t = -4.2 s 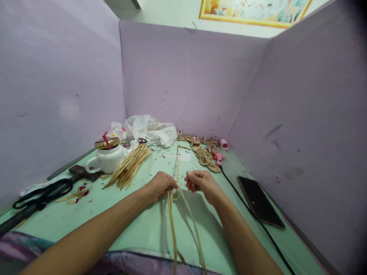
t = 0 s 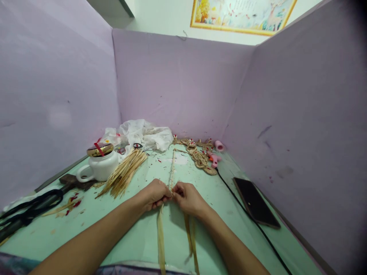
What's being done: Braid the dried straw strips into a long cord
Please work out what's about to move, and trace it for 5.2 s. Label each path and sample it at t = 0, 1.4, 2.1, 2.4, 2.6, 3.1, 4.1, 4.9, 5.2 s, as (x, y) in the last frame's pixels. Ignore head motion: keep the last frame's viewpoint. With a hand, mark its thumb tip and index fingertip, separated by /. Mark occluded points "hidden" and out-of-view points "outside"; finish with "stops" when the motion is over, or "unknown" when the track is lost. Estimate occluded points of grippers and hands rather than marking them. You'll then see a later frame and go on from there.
left hand: (171, 196)/(168, 199) (170, 202)/(168, 206) (171, 192)/(171, 195) (171, 201)/(169, 204) (172, 201)/(168, 203) (174, 198)/(169, 198) (174, 209)/(170, 217) (173, 204)/(168, 204) (172, 203)/(169, 204)
right hand: (175, 195)/(173, 197) (173, 199)/(176, 201) (172, 197)/(174, 196) (173, 203)/(173, 202) (175, 202)/(176, 204) (172, 192)/(178, 200) (173, 201)/(175, 200) (176, 204)/(177, 207) (173, 215)/(175, 219)

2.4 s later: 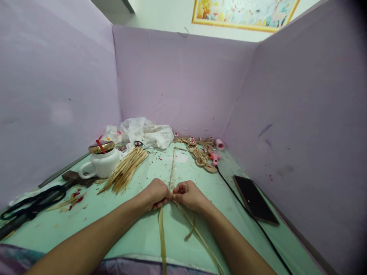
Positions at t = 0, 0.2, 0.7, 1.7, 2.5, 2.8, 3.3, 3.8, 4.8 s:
left hand: (171, 197)/(169, 199) (172, 197)/(169, 199) (174, 194)/(169, 194) (174, 205)/(170, 212) (173, 200)/(168, 200) (172, 199)/(169, 200) (176, 196)/(169, 196) (171, 199)/(168, 206) (173, 201)/(170, 203)
right hand: (173, 199)/(173, 198) (175, 198)/(176, 200) (173, 188)/(178, 196) (173, 197)/(175, 196) (176, 200)/(177, 203) (173, 211)/(175, 214) (174, 193)/(175, 194) (175, 198)/(176, 199) (177, 202)/(176, 199)

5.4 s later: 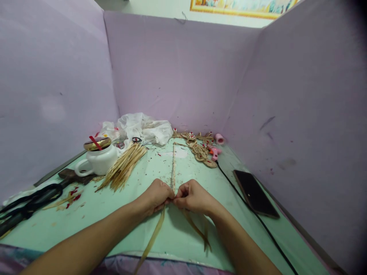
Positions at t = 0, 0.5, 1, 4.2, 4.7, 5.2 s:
braided straw cord with loose strands: (174, 190) (174, 184) (173, 185) (180, 161) (192, 159) (163, 148)
right hand: (178, 202)/(178, 205) (184, 180)/(184, 183) (184, 154)/(184, 153) (170, 139)/(171, 142) (186, 129)/(188, 129) (180, 130)/(178, 133)

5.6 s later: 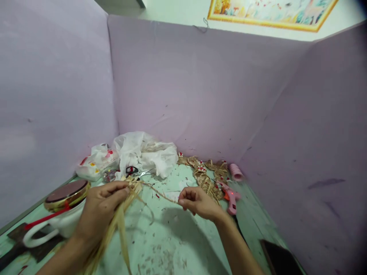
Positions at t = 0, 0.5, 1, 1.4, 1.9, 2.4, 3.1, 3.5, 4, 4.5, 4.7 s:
braided straw cord with loose strands: (159, 193) (178, 183) (173, 194) (168, 196) (173, 199) (169, 198) (180, 192) (179, 189) (178, 192) (178, 192) (180, 187)
left hand: (129, 189)/(131, 190) (174, 207)/(177, 204) (164, 186)/(165, 190) (162, 182)/(164, 182) (165, 187)/(166, 189) (163, 186)/(161, 189) (172, 196)/(173, 200) (176, 184)/(178, 186) stops
right hand: (177, 199)/(179, 201) (179, 183)/(178, 190) (176, 192)/(179, 188) (169, 194)/(169, 199) (172, 196)/(173, 198) (171, 189)/(170, 197) (186, 191)/(183, 189) (185, 175)/(182, 173) (181, 175)/(177, 174) (181, 187)/(175, 179) (188, 192)/(181, 187)

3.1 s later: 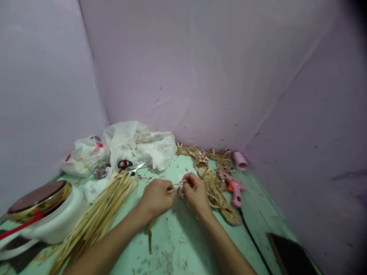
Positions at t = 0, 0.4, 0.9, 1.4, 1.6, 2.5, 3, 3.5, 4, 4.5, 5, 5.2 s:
braided straw cord with loose strands: (178, 187) (178, 182) (177, 185) (177, 185) (179, 180) (184, 188) (194, 204) (197, 207) (195, 206) (195, 203) (192, 203) (193, 205)
left hand: (169, 192)/(170, 196) (174, 177)/(176, 179) (173, 176)/(175, 178) (173, 177)/(173, 180) (172, 178)/(174, 180) (172, 178)/(171, 178) (177, 177)/(174, 176) (178, 177)/(174, 176) (179, 175)/(171, 174) (177, 176)/(173, 176) (173, 178)/(172, 180) unknown
right hand: (185, 185)/(182, 184) (184, 167)/(180, 165) (180, 167)/(175, 165) (180, 180)/(174, 171) (188, 185)/(181, 180) (198, 204)/(191, 196) (199, 187)/(194, 185) (197, 180)/(194, 178) (174, 179)/(172, 177) (181, 178)/(177, 179) (177, 176)/(175, 178) (179, 178)/(178, 179)

